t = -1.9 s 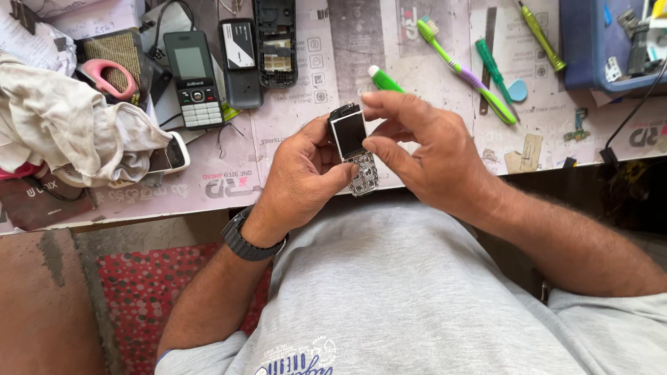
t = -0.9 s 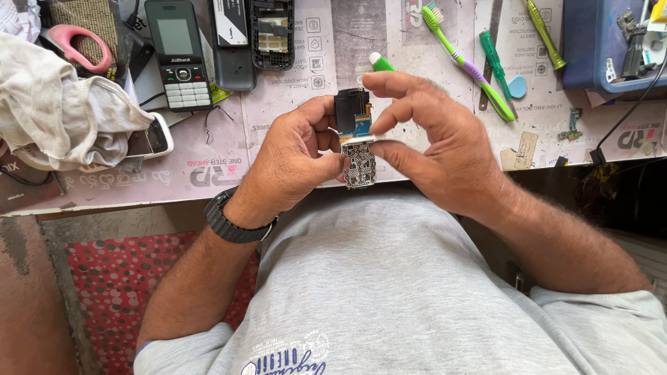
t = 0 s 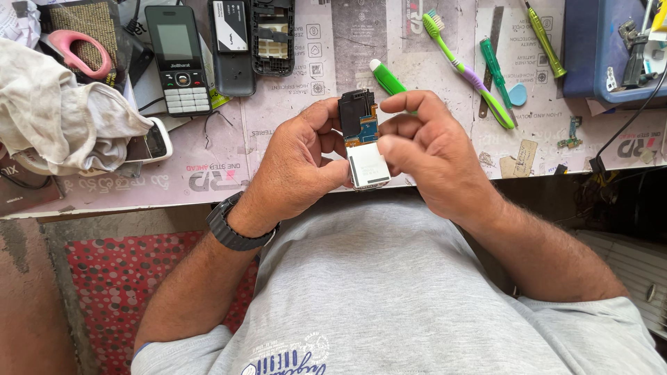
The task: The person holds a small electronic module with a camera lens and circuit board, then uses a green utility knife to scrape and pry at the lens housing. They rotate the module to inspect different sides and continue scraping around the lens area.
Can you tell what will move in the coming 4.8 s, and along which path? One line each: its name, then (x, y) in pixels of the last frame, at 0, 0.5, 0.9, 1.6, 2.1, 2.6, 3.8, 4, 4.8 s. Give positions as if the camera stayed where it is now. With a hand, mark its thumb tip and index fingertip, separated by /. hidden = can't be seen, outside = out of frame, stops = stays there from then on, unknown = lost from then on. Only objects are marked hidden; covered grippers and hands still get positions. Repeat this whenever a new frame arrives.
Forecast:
phone circuit board with screen and black speaker housing: (363, 140) (361, 144) (355, 139) (343, 131) (339, 135) (350, 147) (380, 153) (381, 153) (368, 109)
left hand: (360, 171)/(365, 107) (359, 164)/(365, 111) (353, 147)/(358, 108) (297, 97)/(356, 89) (345, 141)/(368, 83) (349, 162)/(385, 99) (358, 186)/(397, 73) (364, 182)/(395, 68) (371, 122)/(367, 41)
right hand: (389, 146)/(384, 109) (379, 153)/(379, 109) (370, 144)/(373, 95) (361, 135)/(358, 83) (358, 138)/(363, 104) (391, 111)/(395, 91) (406, 141)/(397, 112) (408, 139)/(397, 116) (370, 165)/(394, 124)

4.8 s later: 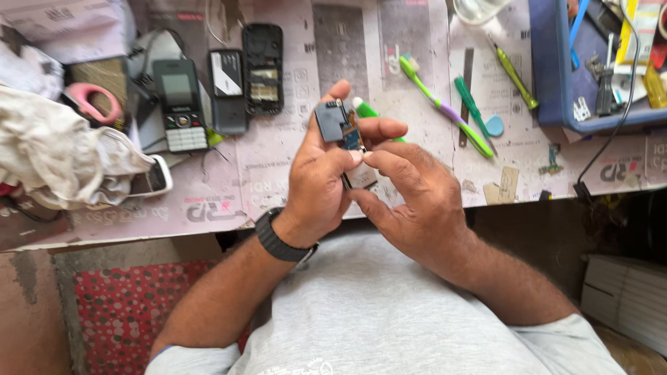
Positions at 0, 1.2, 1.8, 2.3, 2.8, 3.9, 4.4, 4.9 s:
phone circuit board with screen and black speaker housing: (348, 144) (372, 163) (381, 172) (383, 177) (376, 177) (359, 183) stops
left hand: (351, 156)/(347, 84) (360, 181)/(358, 122) (370, 190)/(351, 140) (363, 182)/(338, 150) (353, 179)/(345, 155) (322, 147)/(331, 132) (328, 159)/(326, 140) (322, 154)/(318, 136)
right hand: (352, 195)/(370, 157) (390, 199)/(392, 166) (404, 203)/(398, 174) (410, 201)/(399, 175) (407, 201)/(394, 177) (404, 193)/(378, 182) (401, 188)/(379, 177) (400, 193)/(378, 181)

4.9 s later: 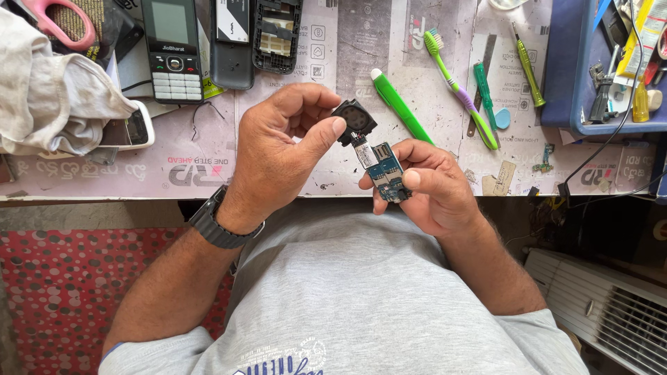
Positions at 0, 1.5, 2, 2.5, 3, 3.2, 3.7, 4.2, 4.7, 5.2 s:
phone circuit board with screen and black speaker housing: (372, 155) (358, 136) (362, 138) (361, 135) (357, 138) (355, 139) (355, 136) (352, 138) (350, 132) (354, 132)
left hand: (340, 124)/(337, 104) (338, 110)/(342, 86) (343, 117)/(346, 86) (342, 121)/(346, 86) (335, 134)/(341, 93) (332, 136)/(338, 98) (332, 137)/(333, 92) (333, 139)/(326, 80) stops
right hand: (413, 176)/(388, 161) (372, 180)/(366, 157) (367, 176)/(374, 148) (365, 174)/(375, 147) (363, 173)/(370, 150) (362, 174)/(370, 150) (357, 161)/(373, 136) (344, 143)/(345, 117) (344, 139)/(344, 115) (357, 165)/(373, 127)

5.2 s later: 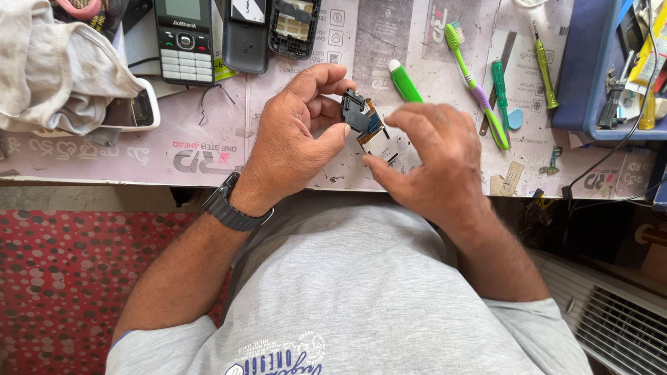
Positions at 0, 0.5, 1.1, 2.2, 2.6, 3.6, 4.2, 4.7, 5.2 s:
phone circuit board with screen and black speaker housing: (369, 125) (371, 129) (397, 139) (386, 136) (371, 139) (355, 128) (360, 129) (367, 134) (365, 140)
left hand: (344, 127)/(344, 68) (345, 128)/(343, 69) (354, 145)/(359, 90) (378, 137)/(409, 113) (379, 142)/(406, 99) (375, 127)/(387, 106) (371, 129)/(381, 89) (374, 142)/(391, 110) (375, 147)/(393, 120)
right hand: (369, 159)/(390, 121) (372, 164)/(385, 136) (403, 177)/(413, 144) (425, 153)/(403, 137) (404, 151)/(382, 142) (330, 152)/(371, 106) (379, 124)/(378, 98) (403, 116)/(391, 101) (400, 122)/(399, 96)

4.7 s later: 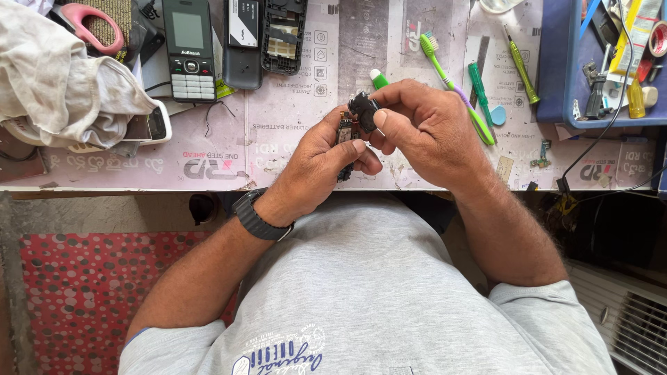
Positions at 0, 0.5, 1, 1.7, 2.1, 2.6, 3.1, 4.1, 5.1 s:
phone circuit board with screen and black speaker housing: (352, 135) (352, 141) (351, 144) (350, 149) (348, 153) (350, 158) (355, 157) (363, 159) (357, 150)
left hand: (359, 143)/(375, 113) (361, 146)/(376, 122) (361, 145)/(377, 129) (352, 133)/(369, 121) (349, 135)/(370, 123) (355, 144)/(375, 127) (363, 147)/(381, 128) (367, 144)/(389, 124) (368, 138)/(380, 114)
right hand: (381, 116)/(371, 105) (381, 123)/(379, 99) (381, 123)/(382, 102) (364, 158)/(372, 123) (359, 157)/(366, 123) (361, 159)/(367, 125) (377, 149)/(369, 129) (377, 129)/(375, 118) (369, 127)/(366, 117)

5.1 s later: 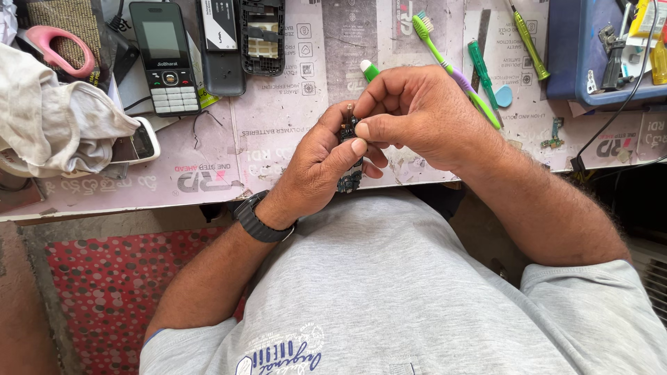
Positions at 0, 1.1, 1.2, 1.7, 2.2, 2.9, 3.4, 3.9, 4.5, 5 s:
left hand: (360, 139)/(373, 109) (354, 142)/(370, 111) (354, 143)/(370, 114) (356, 145)/(373, 108) (354, 143)/(370, 111) (351, 141)/(366, 99) (349, 146)/(364, 100) (351, 150)/(363, 104) stops
right hand: (361, 127)/(358, 115) (356, 130)/(348, 115) (356, 131)/(350, 118) (358, 131)/(351, 116) (356, 131)/(350, 120) (357, 130)/(348, 115) (360, 157)/(353, 125) (364, 151)/(352, 135) (363, 161)/(356, 142) (366, 157)/(356, 138)

